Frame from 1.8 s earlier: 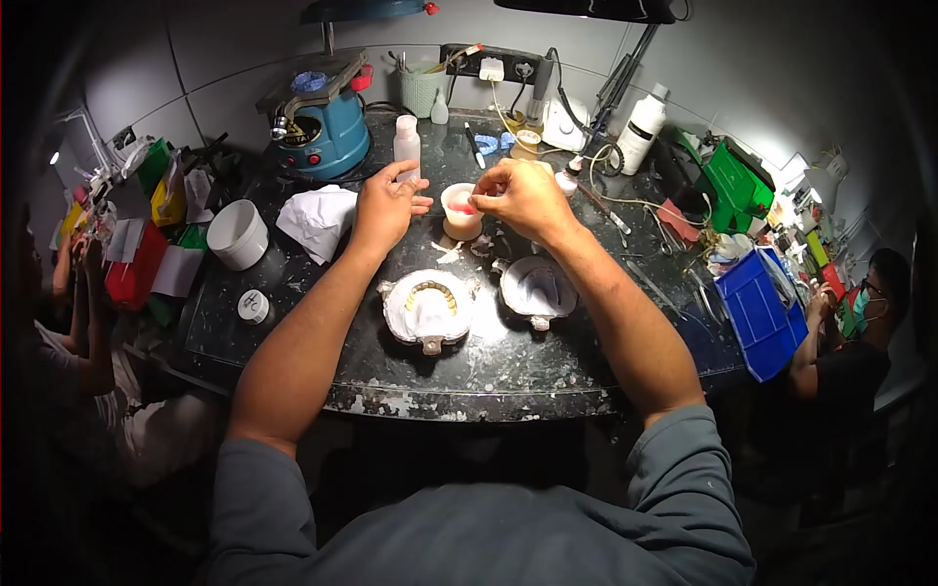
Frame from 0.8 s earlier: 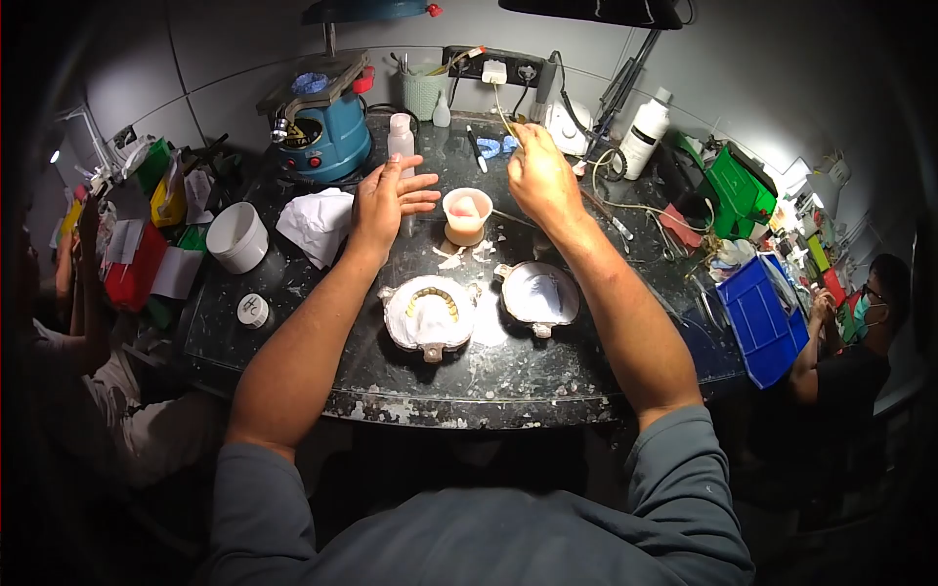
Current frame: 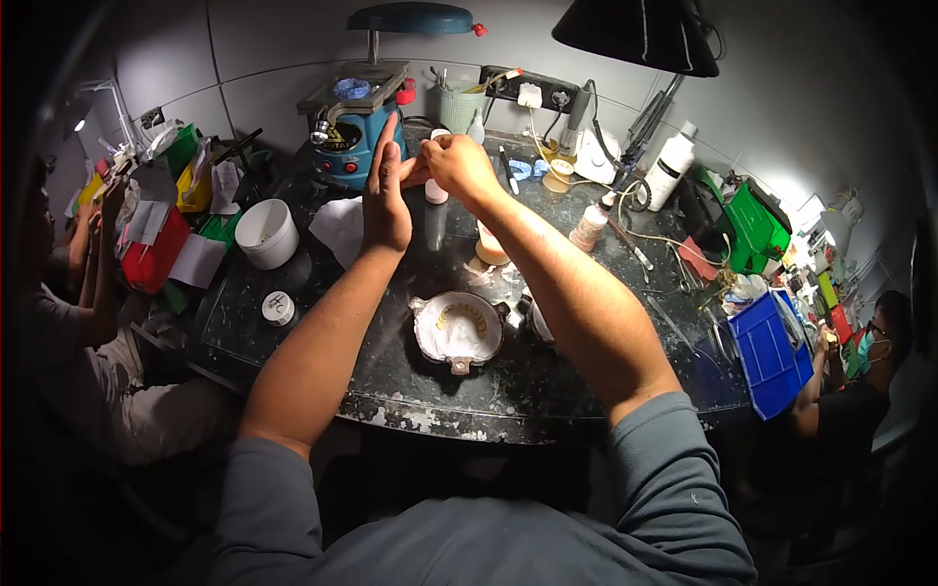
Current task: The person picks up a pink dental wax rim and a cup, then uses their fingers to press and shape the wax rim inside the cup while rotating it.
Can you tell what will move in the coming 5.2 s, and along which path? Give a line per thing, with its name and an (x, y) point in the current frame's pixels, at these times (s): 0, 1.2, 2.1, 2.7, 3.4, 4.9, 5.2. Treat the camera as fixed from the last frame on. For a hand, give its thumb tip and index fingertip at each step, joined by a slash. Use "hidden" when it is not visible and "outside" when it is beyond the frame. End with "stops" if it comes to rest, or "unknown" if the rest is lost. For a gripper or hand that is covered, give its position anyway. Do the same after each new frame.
flexible translucent mixing cup: (491, 246) (491, 246) (491, 246) (501, 237) (505, 243) (506, 238) (506, 232)
left hand: (380, 142)/(390, 113) (370, 111)/(381, 119) (411, 144)/(409, 121) (491, 241)/(495, 216) (499, 237)/(497, 228) (491, 252)/(496, 231) (493, 259)/(498, 221)
right hand: (426, 138)/(431, 155) (379, 210)/(375, 168) (444, 163)/(456, 97) (504, 245)/(504, 219) (505, 235)/(510, 230) (505, 249)/(509, 234) (508, 254)/(510, 207)

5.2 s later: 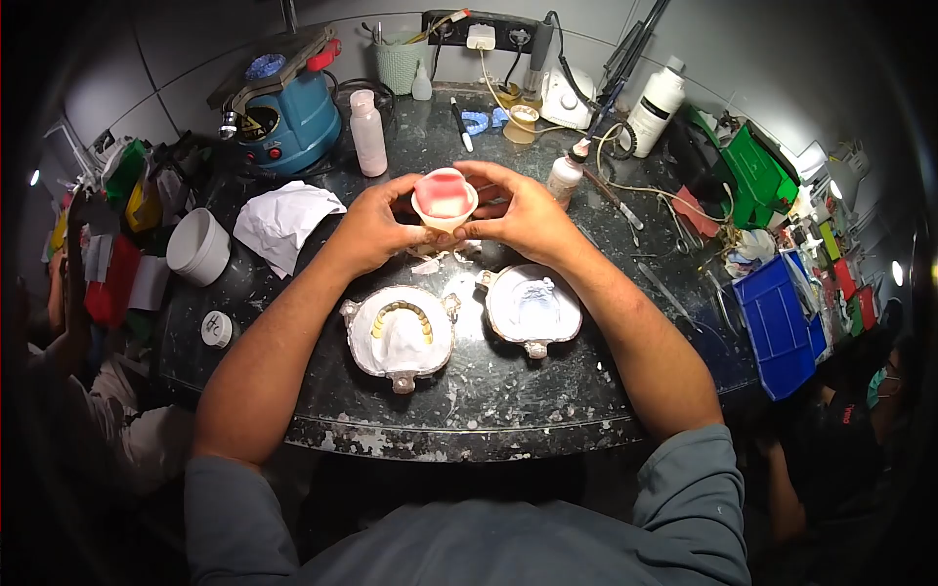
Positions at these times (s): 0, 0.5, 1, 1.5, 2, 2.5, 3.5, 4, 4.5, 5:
flexible translucent mixing cup: (444, 207) (436, 199) (430, 201) (454, 183) (452, 202) (448, 173) (447, 193) (453, 194) (434, 172) (442, 185)
pink dental wax lump: (443, 192) (440, 191) (435, 199) (462, 188) (480, 200) (479, 192) (464, 186) (472, 184) (447, 162) (462, 175)
left hand: (438, 238)/(444, 189) (430, 221)/(442, 173) (458, 239)/(433, 151) (449, 221)/(441, 158) (458, 213)/(463, 180) (452, 210)/(448, 158) (451, 232)/(453, 176) (457, 234)/(457, 184) (446, 207)/(439, 164) (454, 223)/(440, 170)
right hand: (457, 229)/(456, 170) (463, 214)/(448, 168) (442, 248)/(435, 176) (454, 216)/(456, 161) (463, 208)/(471, 185) (449, 215)/(464, 137) (479, 181)/(481, 161) (481, 156)/(486, 145) (509, 132)/(524, 140) (505, 153)/(513, 143)

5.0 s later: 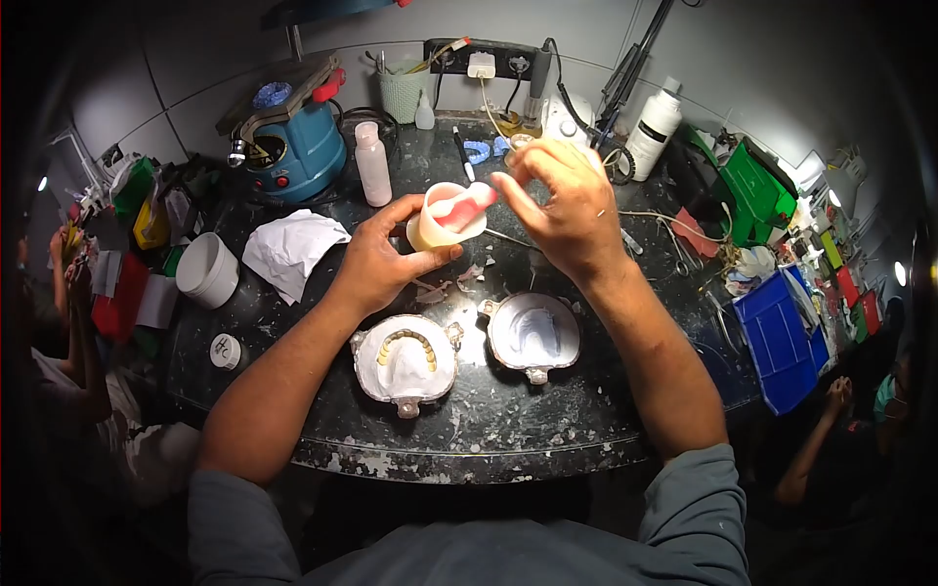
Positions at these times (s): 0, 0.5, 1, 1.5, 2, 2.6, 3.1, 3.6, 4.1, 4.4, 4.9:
flexible translucent mixing cup: (444, 218) (444, 227) (446, 228) (447, 228) (448, 228) (425, 201) (394, 197) (404, 213) (417, 227) (410, 218) (408, 216)
pink dental wax lump: (463, 208) (460, 223) (459, 227) (464, 225) (462, 227) (437, 188) (409, 179) (420, 213) (434, 229) (426, 221) (424, 218)
right hand: (504, 186)/(512, 176) (472, 227)/(470, 210) (470, 226)/(473, 213) (480, 221)/(482, 209) (476, 224)/(480, 214) (525, 149)/(527, 142) (494, 201)/(517, 206) (490, 180)/(511, 199) (462, 243)/(457, 148) (523, 195)/(527, 204) (487, 212)/(495, 214)

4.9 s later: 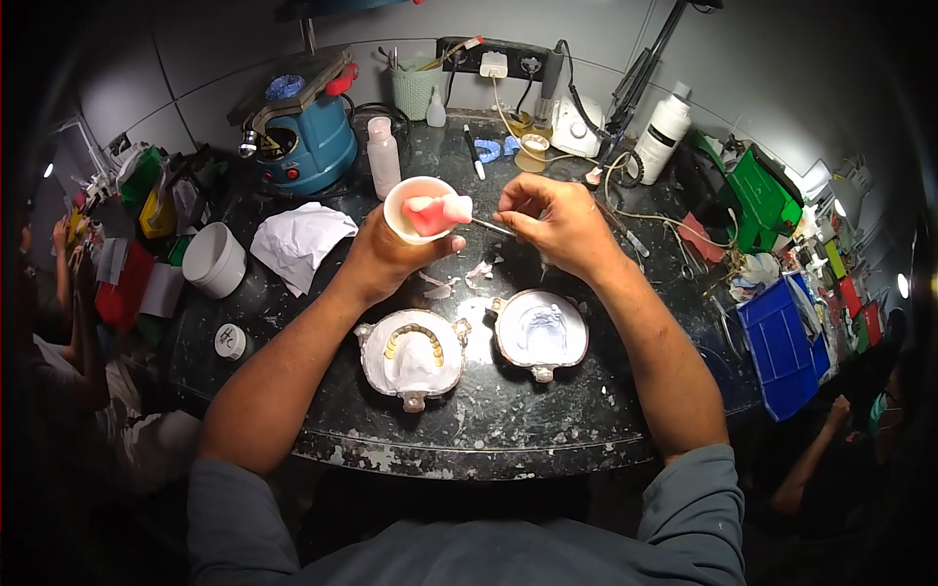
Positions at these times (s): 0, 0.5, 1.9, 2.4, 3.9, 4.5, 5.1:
flexible translucent mixing cup: (419, 211) (421, 213) (443, 234) (460, 255) (457, 241) (451, 235) (450, 238)
pink dental wax lump: (435, 214) (437, 216) (454, 242) (459, 263) (455, 245) stops
left hand: (468, 247)/(446, 202) (468, 248)/(448, 201) (475, 272)/(470, 228) (480, 294)/(483, 239) (464, 278)/(465, 226) (460, 263)/(455, 218) (460, 256)/(453, 220)
right hand: (498, 210)/(505, 212) (506, 200)/(510, 197) (473, 252)/(461, 161) (449, 258)/(449, 176) (478, 219)/(486, 208) (472, 236)/(473, 220) (467, 240)/(471, 222)

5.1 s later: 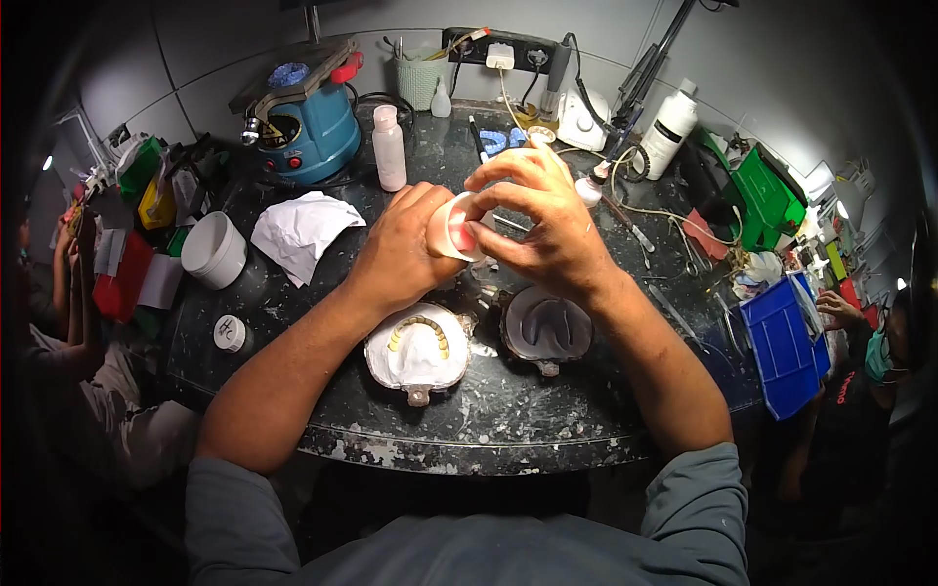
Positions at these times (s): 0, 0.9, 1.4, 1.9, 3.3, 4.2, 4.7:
flexible translucent mixing cup: (457, 229) (454, 220) (452, 215) (451, 214) (449, 210) (452, 212) (466, 211)
pink dental wax lump: (462, 231) (456, 224) (453, 220) (451, 217) (449, 214) (452, 218) (468, 196)
left hand: (467, 247)/(460, 210) (461, 247)/(448, 213) (457, 240)/(444, 210) (453, 242)/(446, 201) (467, 241)/(455, 194) (483, 255)/(467, 192) (461, 219)/(468, 183)
right hand: (475, 231)/(480, 212) (529, 160)/(522, 163) (525, 168)/(517, 166) (526, 168)/(522, 159) (518, 192)/(487, 147) (467, 254)/(464, 184) (479, 219)/(483, 194)

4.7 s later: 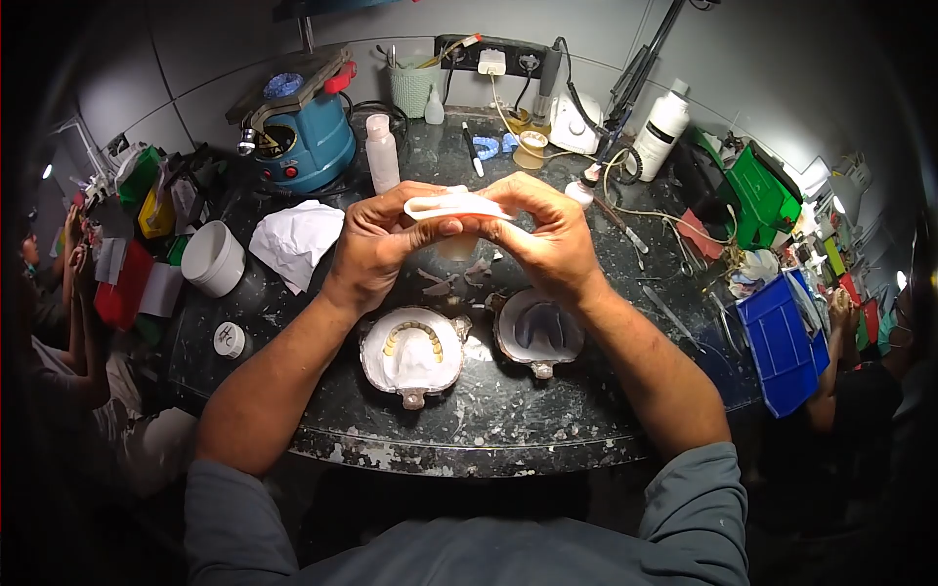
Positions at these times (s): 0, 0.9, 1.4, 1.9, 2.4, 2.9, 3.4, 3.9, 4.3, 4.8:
flexible translucent mixing cup: (456, 217) (460, 207) (458, 209) (445, 198) (455, 215) (464, 251) (458, 252) (443, 249) (428, 236) (441, 237)
pink dental wax lump: (457, 202) (457, 196) (455, 200) (442, 192) (446, 211) (462, 242) (454, 254) (440, 252) (422, 232) (436, 243)
left hand: (451, 225)/(457, 190) (444, 211)/(452, 188) (441, 221)/(449, 191) (454, 232)/(456, 176) (449, 248)/(452, 182) (484, 288)/(481, 223) (478, 285)/(470, 239) (476, 282)/(456, 250) (469, 263)/(445, 250) (473, 268)/(470, 226)
right hand: (469, 225)/(473, 200) (468, 220)/(466, 190) (473, 228)/(465, 197) (464, 226)/(464, 176) (460, 223)/(476, 153) (449, 267)/(444, 188) (461, 236)/(437, 177) (467, 218)/(447, 166) (474, 207)/(452, 146) (447, 234)/(448, 158)

